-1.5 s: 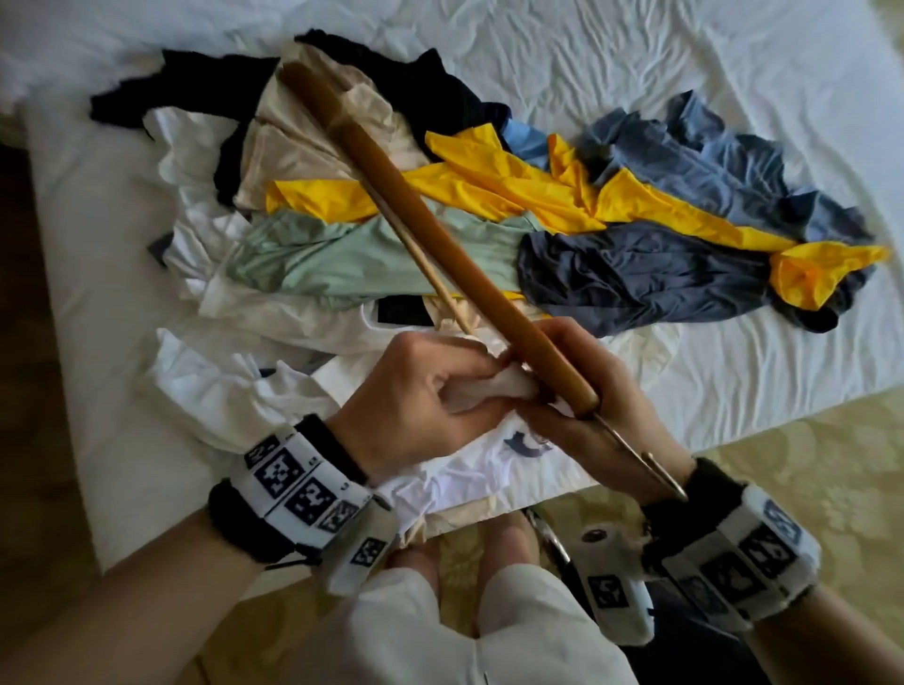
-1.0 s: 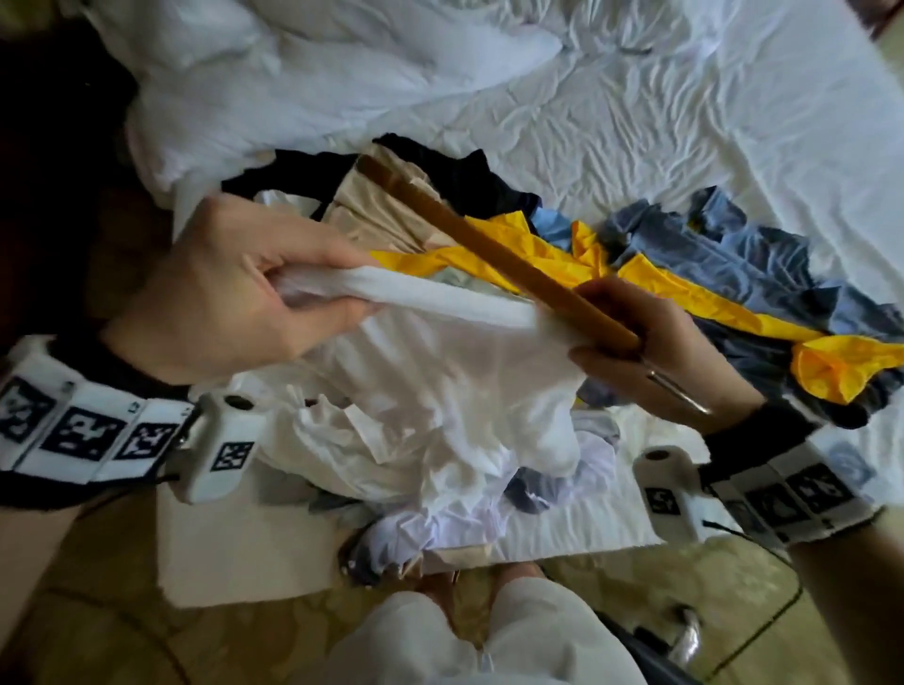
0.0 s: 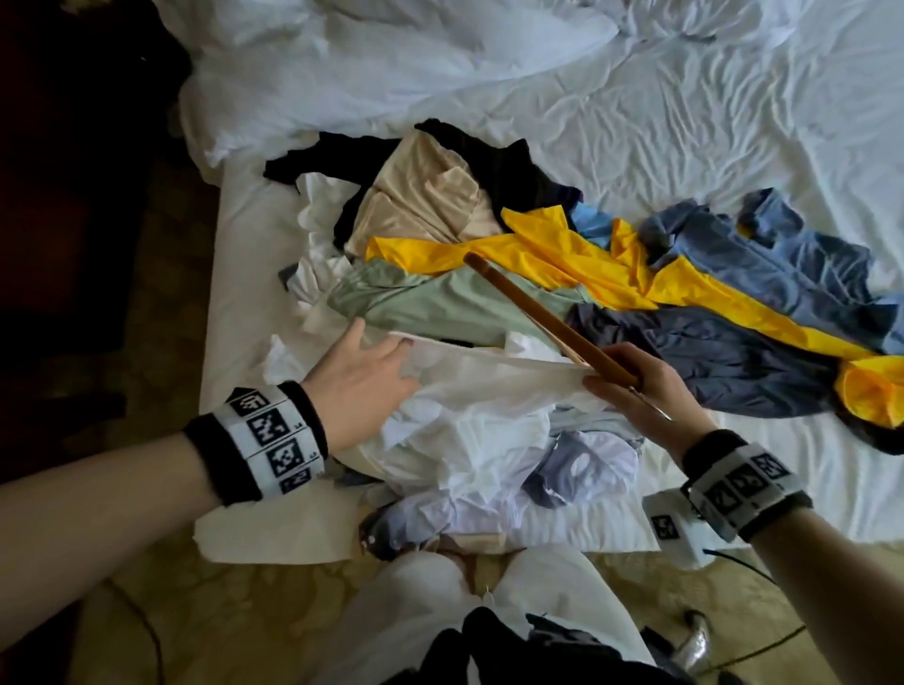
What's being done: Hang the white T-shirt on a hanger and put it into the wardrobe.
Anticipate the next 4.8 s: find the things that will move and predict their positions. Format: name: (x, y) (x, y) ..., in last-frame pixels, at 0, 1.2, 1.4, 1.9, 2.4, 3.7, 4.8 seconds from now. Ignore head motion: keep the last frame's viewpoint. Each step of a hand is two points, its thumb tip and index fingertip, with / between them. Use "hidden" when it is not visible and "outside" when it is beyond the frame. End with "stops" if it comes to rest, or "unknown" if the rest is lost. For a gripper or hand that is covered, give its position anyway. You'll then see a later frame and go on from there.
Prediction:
slim wooden hanger: (579, 346) (485, 313) (493, 325) (505, 367) (532, 403) (476, 101) hidden
white T-shirt: (459, 410) (465, 413) (462, 415) (454, 422) (451, 421) (411, 363) (310, 56)
left hand: (387, 388)/(399, 384) (415, 399)/(399, 401) (415, 401)/(399, 402) (374, 410)/(364, 405) (351, 397)/(349, 394) (396, 182)/(372, 159) unknown
right hand: (584, 382)/(593, 368) (513, 353)/(499, 327) (516, 364)/(504, 338) (529, 403)/(511, 360) (584, 428)/(544, 392) (480, 135)/(511, 123) outside

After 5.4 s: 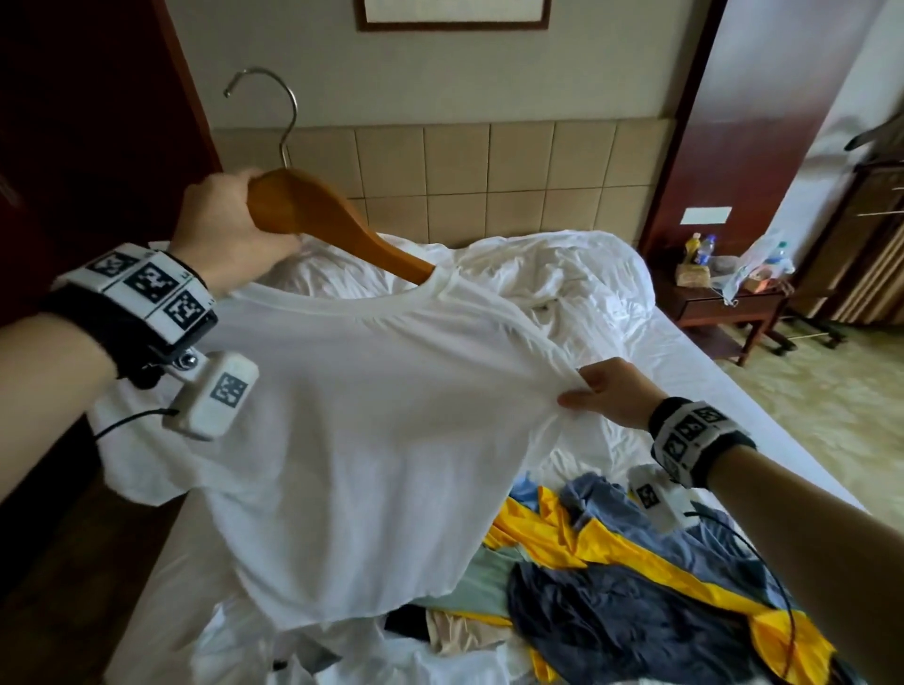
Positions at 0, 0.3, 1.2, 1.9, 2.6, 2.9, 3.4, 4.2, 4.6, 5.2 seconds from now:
slim wooden hanger: (294, 212) (289, 207) (402, 261) (416, 236) (407, 264) (404, 275) (355, 291) outside hidden hidden
white T-shirt: (360, 438) (356, 431) (427, 444) (451, 440) (440, 455) (442, 454) (417, 467) (52, 655) outside hidden
left hand: (302, 238)/(287, 202) (299, 237)/(287, 204) (325, 335)/(318, 278) (245, 471)/(221, 456) (145, 481)/(177, 473) (158, 506)/(173, 498) (308, 352)/(285, 289) outside unknown
right hand: (555, 401)/(579, 401) (554, 417)/(569, 416) (415, 294)/(426, 284) (429, 276)/(438, 267) (421, 298)/(433, 287) (420, 307)/(429, 294) (378, 329)/(383, 315) outside unknown

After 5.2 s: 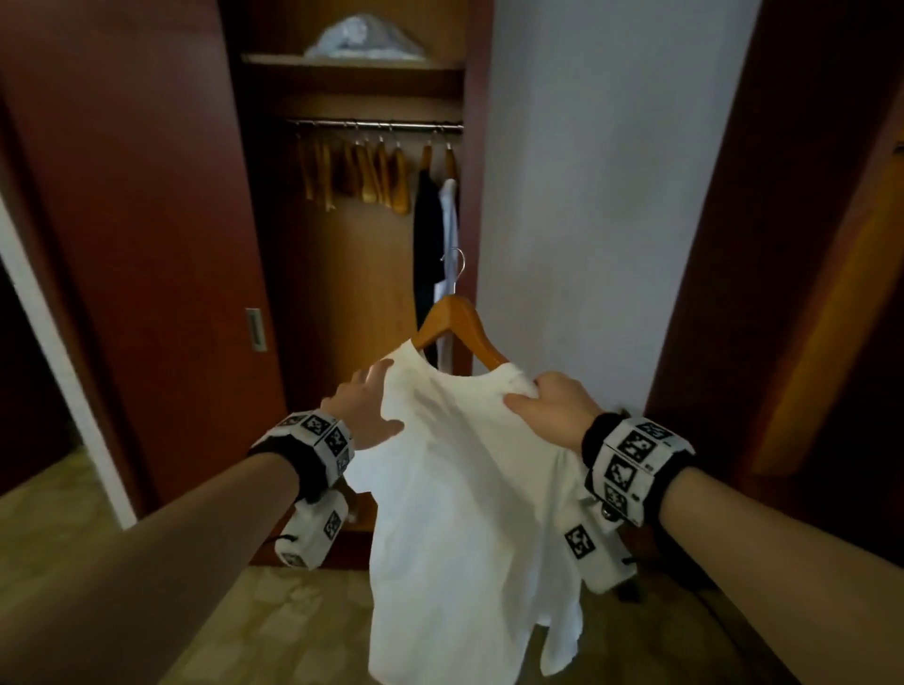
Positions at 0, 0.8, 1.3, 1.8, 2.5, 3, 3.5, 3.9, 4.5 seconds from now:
slim wooden hanger: (453, 325) (415, 217) (398, 207) (391, 164) (398, 160) (387, 158) stops
white T-shirt: (466, 508) (420, 334) (417, 308) (400, 267) (413, 254) (400, 261) stops
broad-shouldered wooden hanger: (401, 181) (401, 181) (401, 181) (401, 181) (401, 181) (392, 180) (395, 171) (395, 160) (439, 217)
left hand: (404, 421)/(388, 357) (370, 287)/(361, 256) (362, 252)/(359, 225) (381, 204)/(376, 178) (390, 180)/(389, 176) (378, 191)/(380, 172) (375, 194)/(378, 174) (373, 197)/(375, 174) (418, 218)/(411, 195)
right hand: (504, 391)/(515, 400) (436, 231)/(439, 244) (407, 220)/(416, 231) (400, 174)/(413, 180) (406, 174)/(413, 165) (381, 186)/(385, 193) (387, 185)/(396, 187) (383, 176)/(397, 175) (428, 243)/(440, 241)

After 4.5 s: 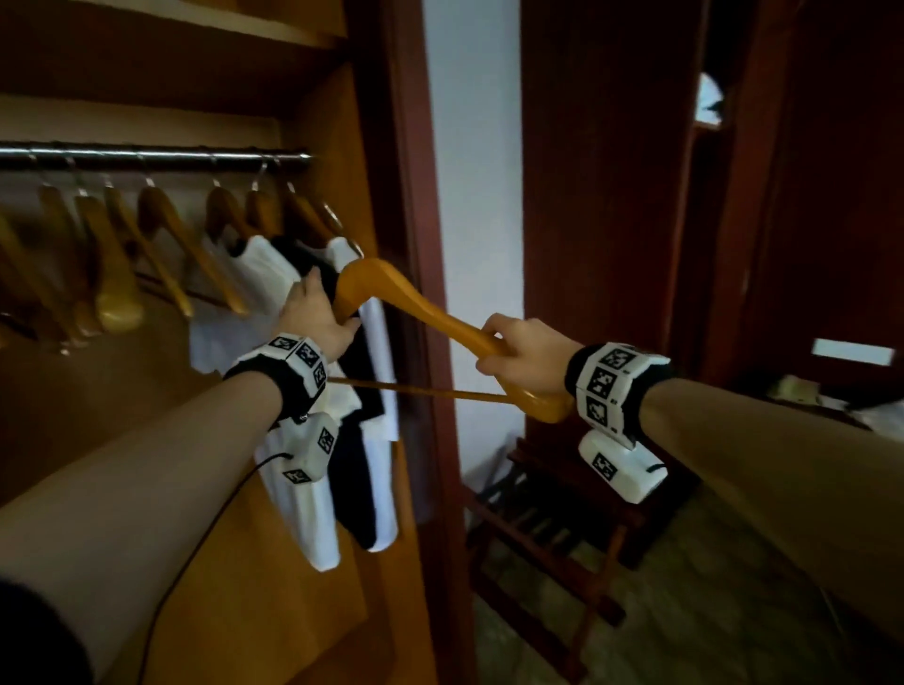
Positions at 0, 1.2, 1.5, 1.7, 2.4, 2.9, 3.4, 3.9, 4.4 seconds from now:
broad-shouldered wooden hanger: (395, 304) outside hidden hidden hidden hidden hidden hidden outside
left hand: (359, 316)/(317, 275) outside outside unknown
right hand: (478, 362)/(485, 349) outside unknown

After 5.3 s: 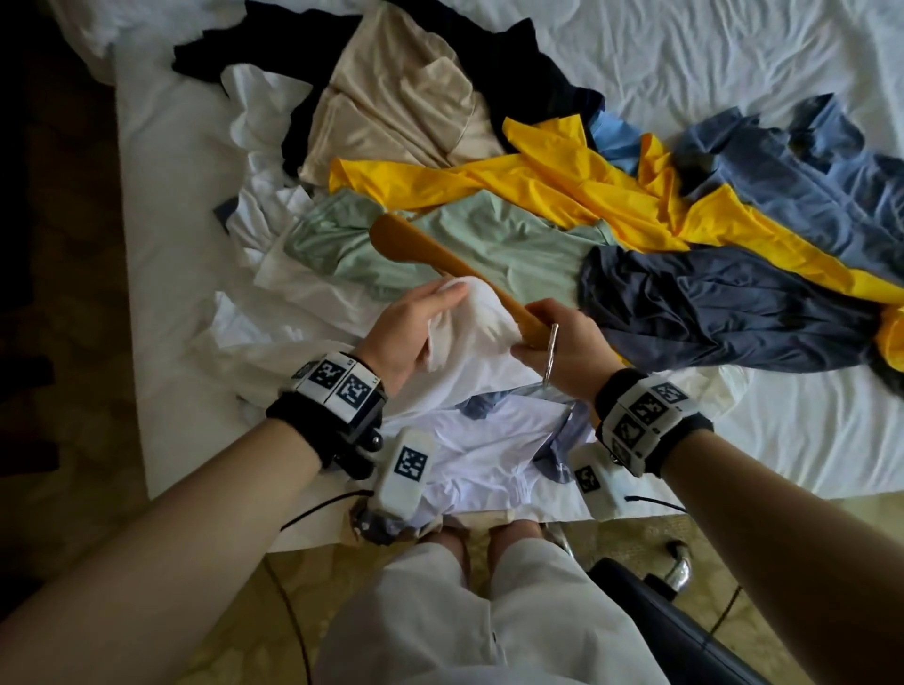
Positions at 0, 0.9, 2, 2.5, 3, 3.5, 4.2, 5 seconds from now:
broad-shouldered wooden hanger: (516, 314) (488, 293) (518, 257) (514, 289) (564, 298) (658, 127) (580, 257) (424, 228)
white T-shirt with neck label: (445, 346) (425, 363) (461, 346) (400, 330) (450, 309) (472, 279) (464, 290) (438, 298)
left hand: (465, 288)/(481, 294) (460, 317)/(459, 324) (503, 300)/(493, 251) (507, 338)/(491, 297) (437, 198)/(384, 230) (426, 290)/(385, 300) (399, 319)/(399, 306) (386, 335)/(375, 328)
right hand: (513, 350)/(522, 317) (466, 328)/(486, 298) (515, 304)/(519, 255) (487, 335)/(502, 292) (556, 329)/(548, 294) (659, 185)/(655, 121) (596, 335)/(583, 290) (461, 282)/(446, 224)

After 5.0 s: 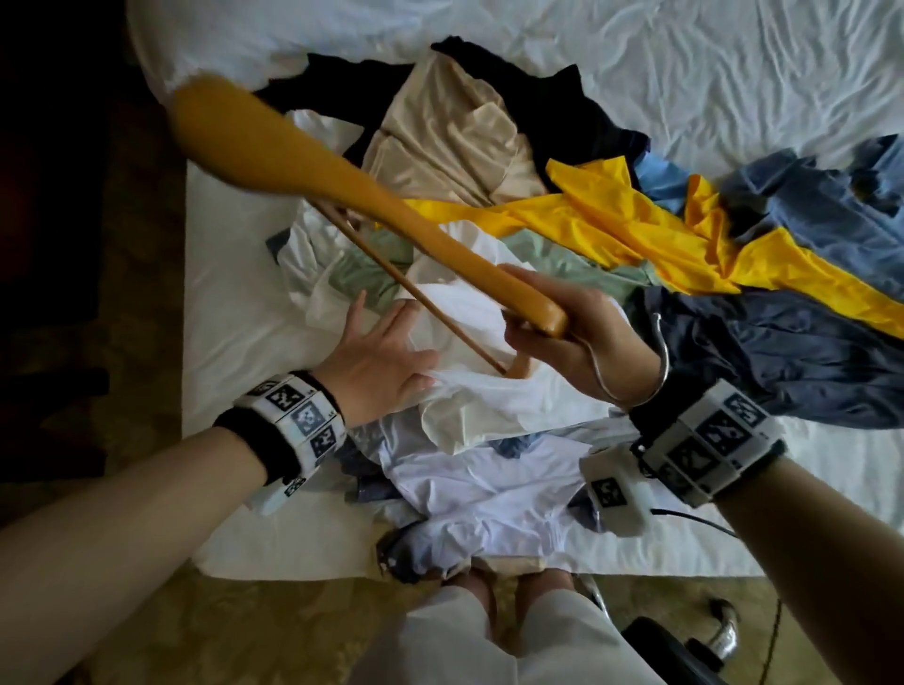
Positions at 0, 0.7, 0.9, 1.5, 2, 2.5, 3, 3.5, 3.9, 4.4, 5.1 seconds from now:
broad-shouldered wooden hanger: (473, 275) (566, 385) (570, 390) (592, 272) hidden hidden hidden hidden hidden hidden hidden
white T-shirt with neck label: (480, 339) (486, 333) (489, 337) (530, 372) hidden hidden hidden hidden hidden hidden hidden
left hand: (427, 374)/(415, 365) (359, 384)/(360, 379) (366, 371)/(359, 373) (362, 334)/(365, 313) unknown
right hand: (508, 330)/(495, 272) (614, 424)/(576, 381) (602, 423)/(571, 392) (609, 309)/(601, 265) unknown

